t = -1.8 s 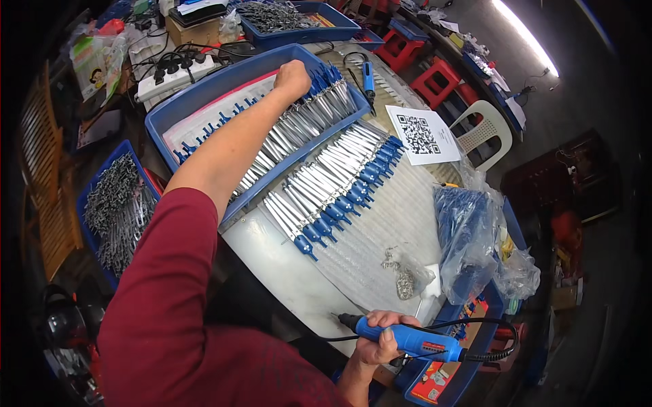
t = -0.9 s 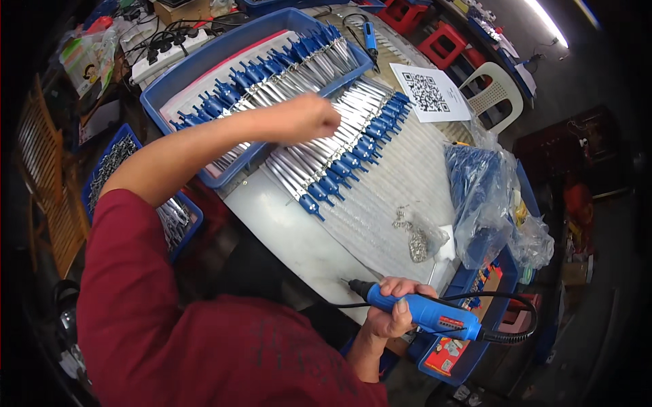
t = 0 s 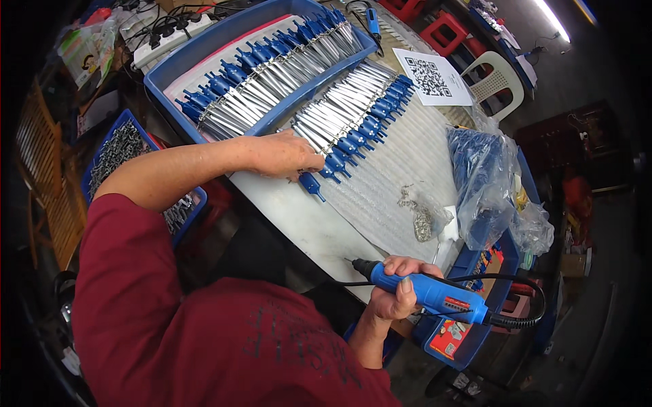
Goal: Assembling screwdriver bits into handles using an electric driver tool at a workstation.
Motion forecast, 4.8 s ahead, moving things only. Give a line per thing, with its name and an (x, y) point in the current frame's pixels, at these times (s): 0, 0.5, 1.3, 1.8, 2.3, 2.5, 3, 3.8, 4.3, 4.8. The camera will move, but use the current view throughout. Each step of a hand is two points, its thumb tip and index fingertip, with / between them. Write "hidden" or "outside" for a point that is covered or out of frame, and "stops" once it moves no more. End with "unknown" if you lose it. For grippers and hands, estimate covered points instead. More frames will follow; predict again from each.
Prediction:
blue electric screwdriver: (428, 292) (425, 294) (420, 299) (415, 294) (406, 283) (405, 282) (395, 274) (398, 268) (393, 264) (391, 241)
metal compass with blue handle: (301, 175) (309, 173) (309, 261) stops
left hand: (295, 178)/(309, 169) (296, 177)/(299, 170) (311, 268)/(306, 273) stops
right hand: (405, 285)/(431, 263) (401, 286)/(427, 266) (401, 291)/(430, 269) (387, 281)/(421, 262) (375, 274)/(406, 249) (373, 270)/(406, 248) (354, 255)/(388, 238) (360, 251)/(391, 231) (357, 248)/(387, 228) (345, 228)/(377, 212)

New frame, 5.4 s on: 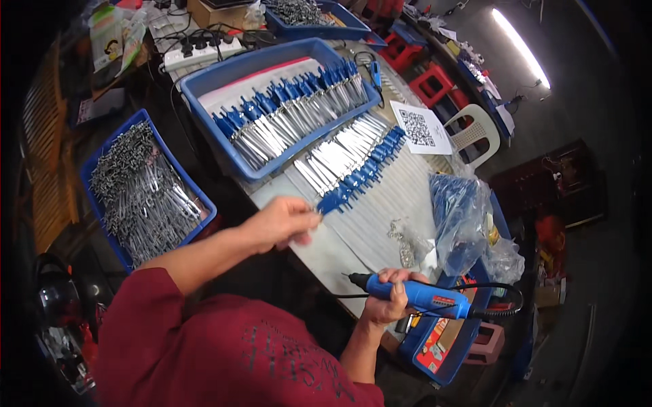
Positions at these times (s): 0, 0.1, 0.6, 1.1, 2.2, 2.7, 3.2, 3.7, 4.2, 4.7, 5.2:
blue electric screwdriver: (418, 296) (416, 294) (415, 293) (416, 291) (417, 293) (415, 295) (414, 296) (415, 298) (414, 291) (407, 285) (404, 282)
metal compass with blue handle: (314, 216) (316, 169) (338, 76) (337, 87) hidden hidden hidden hidden hidden hidden hidden
metal compass with blue handle: hidden hidden hidden hidden hidden hidden (344, 167) (326, 227) (308, 272) stops
left hand: (319, 219)/(314, 229) (321, 173)/(315, 184) (342, 69)/(336, 74) (340, 77)/(337, 80) (321, 179)/(321, 173) (330, 164)/(335, 163) (333, 166)/(334, 165) (319, 236)/(319, 236) (308, 278)/(304, 286) stops
right hand: (397, 286)/(420, 270) (396, 285)/(416, 271) (395, 284)/(415, 271) (395, 286)/(413, 272) (396, 288)/(415, 272) (393, 290)/(414, 273) (393, 291)/(413, 273) (396, 292)/(416, 276) (394, 285)/(416, 269) (382, 277)/(407, 262) (380, 276)/(403, 257)

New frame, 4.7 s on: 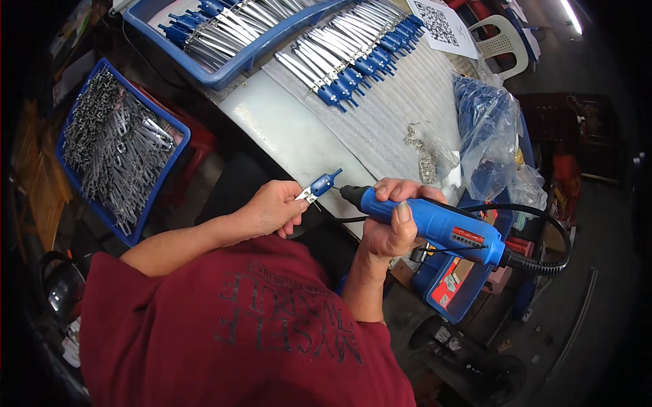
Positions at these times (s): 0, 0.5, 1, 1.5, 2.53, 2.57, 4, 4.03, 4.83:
blue electric screwdriver: (432, 222) (429, 218) (427, 213) (421, 194) (421, 195) (421, 195) (443, 229) (443, 229) (442, 224)
metal compass with blue handle: (305, 196) (305, 196) (305, 196) (307, 199) (306, 196) (306, 197) (289, 79) (290, 60) outside
left hand: (306, 204)/(303, 212) (307, 204)/(302, 213) (307, 204)/(301, 215) (309, 207)/(302, 216) (309, 204)/(301, 214) (309, 204)/(301, 214) (292, 87)/(293, 93) (294, 70)/(295, 77) outside
right hand: (400, 207)/(434, 187) (397, 207)/(429, 181) (392, 201)/(425, 175) (373, 173)/(413, 159) (379, 177)/(412, 155) (379, 177)/(412, 154) (416, 215)/(443, 196) stops

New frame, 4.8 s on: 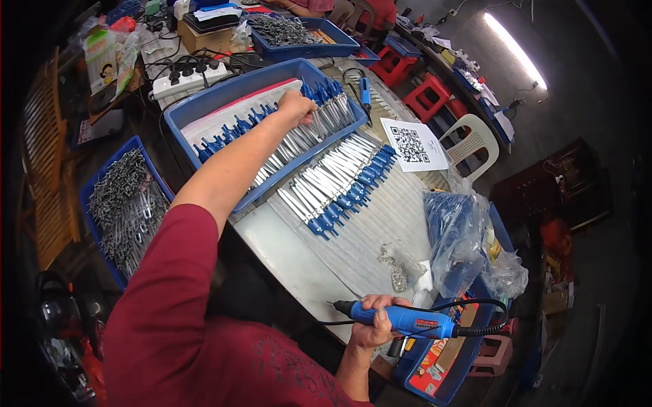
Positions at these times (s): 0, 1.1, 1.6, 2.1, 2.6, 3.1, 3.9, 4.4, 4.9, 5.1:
blue electric screwdriver: (403, 319) (403, 320) (401, 322) (404, 326) (402, 325) (392, 324) (383, 317) (376, 307) stops
metal compass with blue handle: hidden hidden hidden (344, 218) (292, 304) stops
left hand: (316, 107)/(311, 108) (331, 122)/(331, 115) (324, 191)/(327, 187) (336, 229)/(337, 222) (294, 311)/(291, 315) (296, 311)/(295, 316) stops
right hand: (380, 312)/(403, 296) (380, 315)/(402, 297) (378, 317)/(401, 299) (382, 320)/(403, 302) (382, 317)/(405, 302) (369, 317)/(393, 299) (357, 309)/(385, 292) (341, 293)/(371, 283) stops

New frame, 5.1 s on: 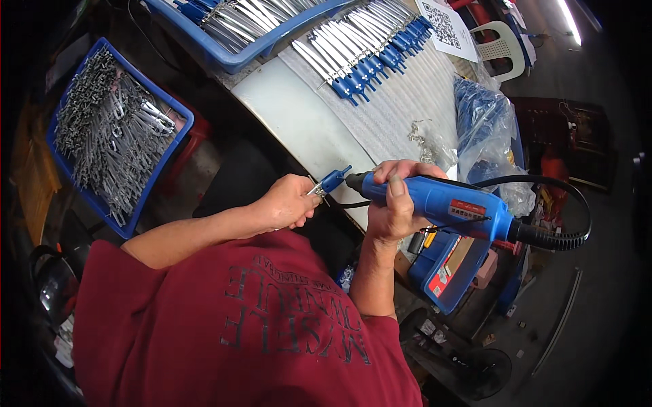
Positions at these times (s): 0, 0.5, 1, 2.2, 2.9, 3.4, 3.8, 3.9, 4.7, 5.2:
blue electric screwdriver: (436, 200) (433, 192) (427, 170) (444, 224) (443, 218) (443, 216) stops
metal compass with blue handle: (314, 190) (313, 190) (316, 191) outside outside outside hidden hidden hidden hidden
left hand: (318, 199)/(314, 208) (318, 199)/(314, 209) (319, 200)/(314, 210) outside outside outside outside outside outside outside
right hand: (394, 181)/(430, 161) (390, 171)/(423, 154) (374, 154)/(411, 139) (418, 208)/(449, 193) (419, 204)/(444, 189) (420, 204)/(444, 187) unknown

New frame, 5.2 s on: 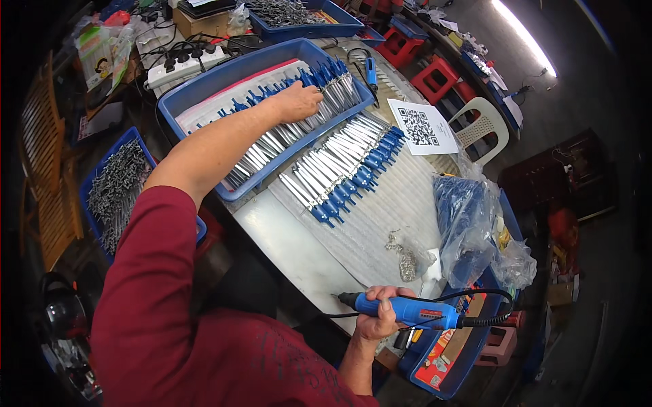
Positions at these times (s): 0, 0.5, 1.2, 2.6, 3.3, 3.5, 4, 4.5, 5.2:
blue electric screwdriver: (407, 310) (407, 309) (407, 309) (407, 313) (409, 317) (409, 319) (409, 323) (406, 323) (393, 319)
metal compass with blue handle: (305, 199) (305, 199) (305, 199) (305, 199) (305, 199) (308, 203) (317, 250) (295, 297) (296, 299)
left hand: (308, 112)/(306, 111) (312, 109)/(309, 111) (287, 77)/(284, 65) (281, 72)/(285, 68) (304, 196)/(307, 195) (301, 203)/(305, 195) (314, 254)/(313, 252) (297, 303)/(295, 308) (301, 304)/(298, 310)

